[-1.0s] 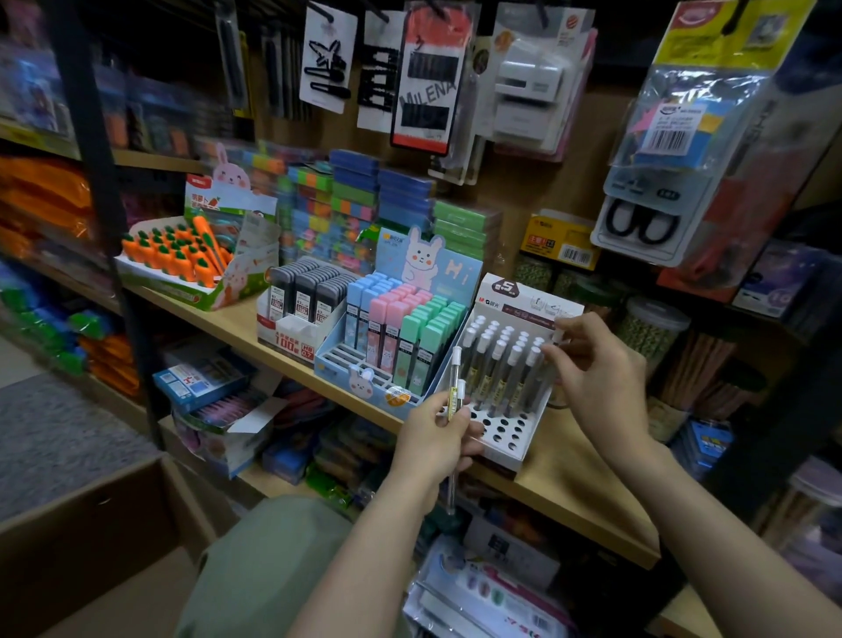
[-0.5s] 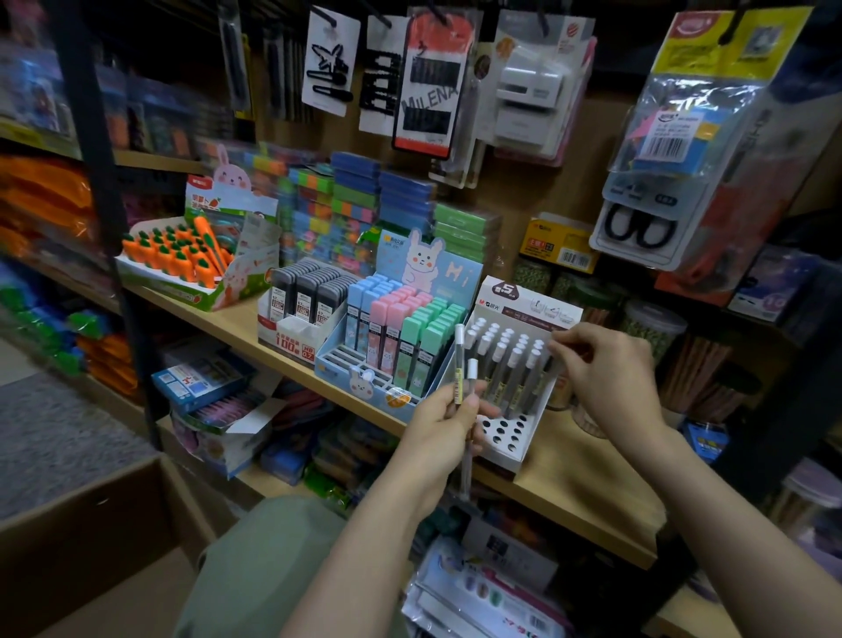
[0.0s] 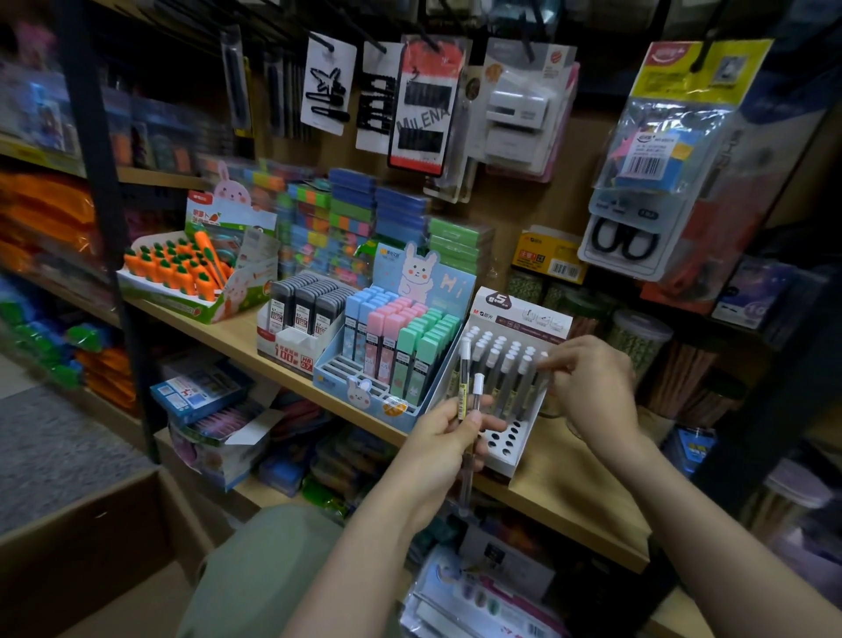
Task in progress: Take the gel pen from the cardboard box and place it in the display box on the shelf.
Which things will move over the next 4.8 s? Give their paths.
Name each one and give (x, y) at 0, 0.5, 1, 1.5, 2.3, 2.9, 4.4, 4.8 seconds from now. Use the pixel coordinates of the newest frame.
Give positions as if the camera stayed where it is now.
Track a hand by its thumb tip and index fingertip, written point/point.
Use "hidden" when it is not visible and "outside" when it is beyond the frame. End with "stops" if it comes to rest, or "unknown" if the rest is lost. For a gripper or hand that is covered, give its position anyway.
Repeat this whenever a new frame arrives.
white-capped gel pen: (471, 442) (508, 413) (534, 387) (528, 393) hidden hidden hidden hidden
white-capped gel pen: (463, 385) (471, 383) (457, 393) (460, 396) (532, 381) (516, 390) hidden hidden
left hand: (479, 413)/(498, 401) (485, 408)/(509, 407) (452, 401)/(466, 395) (458, 401)/(476, 396) (476, 414)/(435, 381) (477, 424)/(433, 382) (301, 284)/(304, 250) (312, 309)/(317, 268)
right hand: (554, 363)/(543, 354) (513, 368)/(511, 348) (542, 356)/(543, 342) (535, 369)/(540, 358) (535, 356)/(543, 338) (510, 378)/(522, 364) (312, 297)/(331, 257) (318, 277)/(334, 242)

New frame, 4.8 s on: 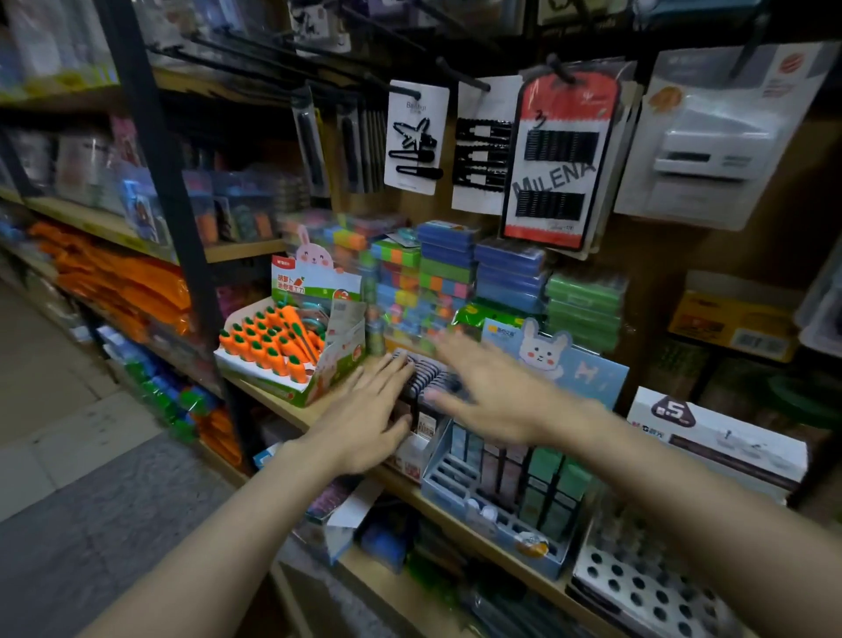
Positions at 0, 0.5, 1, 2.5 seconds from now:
left hand: (414, 410)/(414, 354) (470, 458)/(499, 406) (496, 447)/(516, 398) (553, 503)/(557, 431)
right hand: (424, 392)/(434, 331) (518, 461)/(510, 417) (537, 469)/(524, 405) (662, 565)/(652, 459)

